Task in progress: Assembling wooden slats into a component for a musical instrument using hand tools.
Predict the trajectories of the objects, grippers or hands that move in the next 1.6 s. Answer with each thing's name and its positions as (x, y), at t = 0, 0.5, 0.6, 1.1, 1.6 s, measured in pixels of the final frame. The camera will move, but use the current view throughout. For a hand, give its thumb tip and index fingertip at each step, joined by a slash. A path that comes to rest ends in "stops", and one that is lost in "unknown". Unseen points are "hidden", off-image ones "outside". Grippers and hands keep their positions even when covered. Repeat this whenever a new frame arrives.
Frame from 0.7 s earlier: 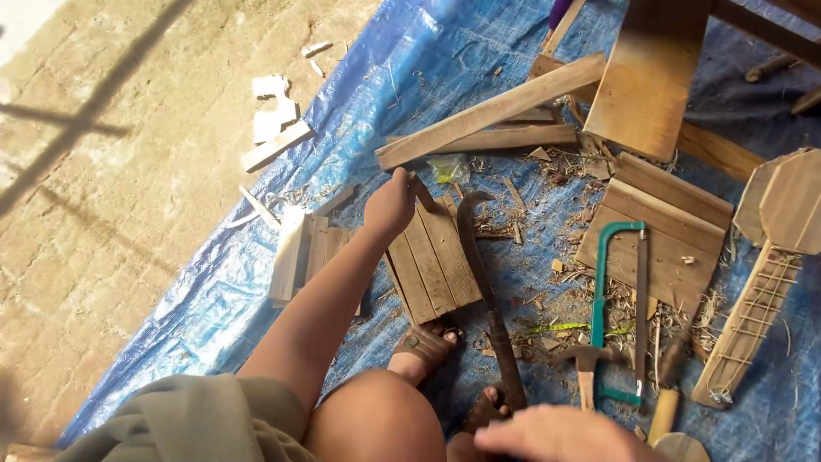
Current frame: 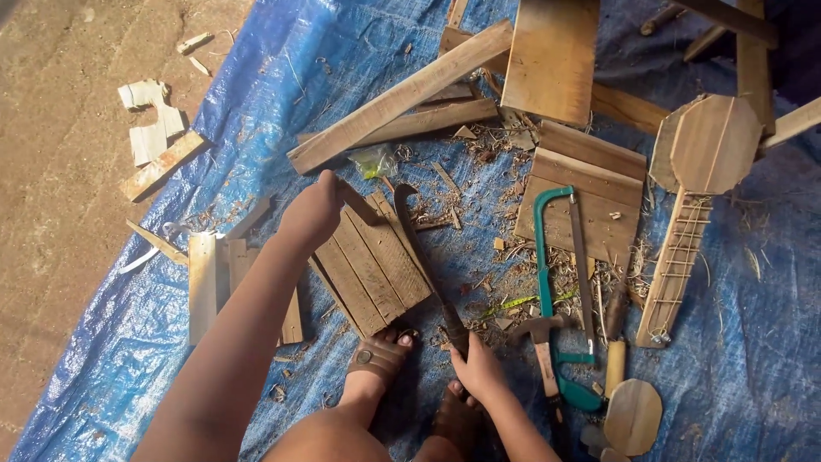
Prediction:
curved machete with dark handle: (437, 295) (435, 263) (411, 272) (404, 274) (399, 281)
right hand: (456, 352)/(462, 346) (433, 314)/(444, 320) (421, 324)/(433, 328) (409, 331)/(419, 334) (404, 336)/(414, 341)

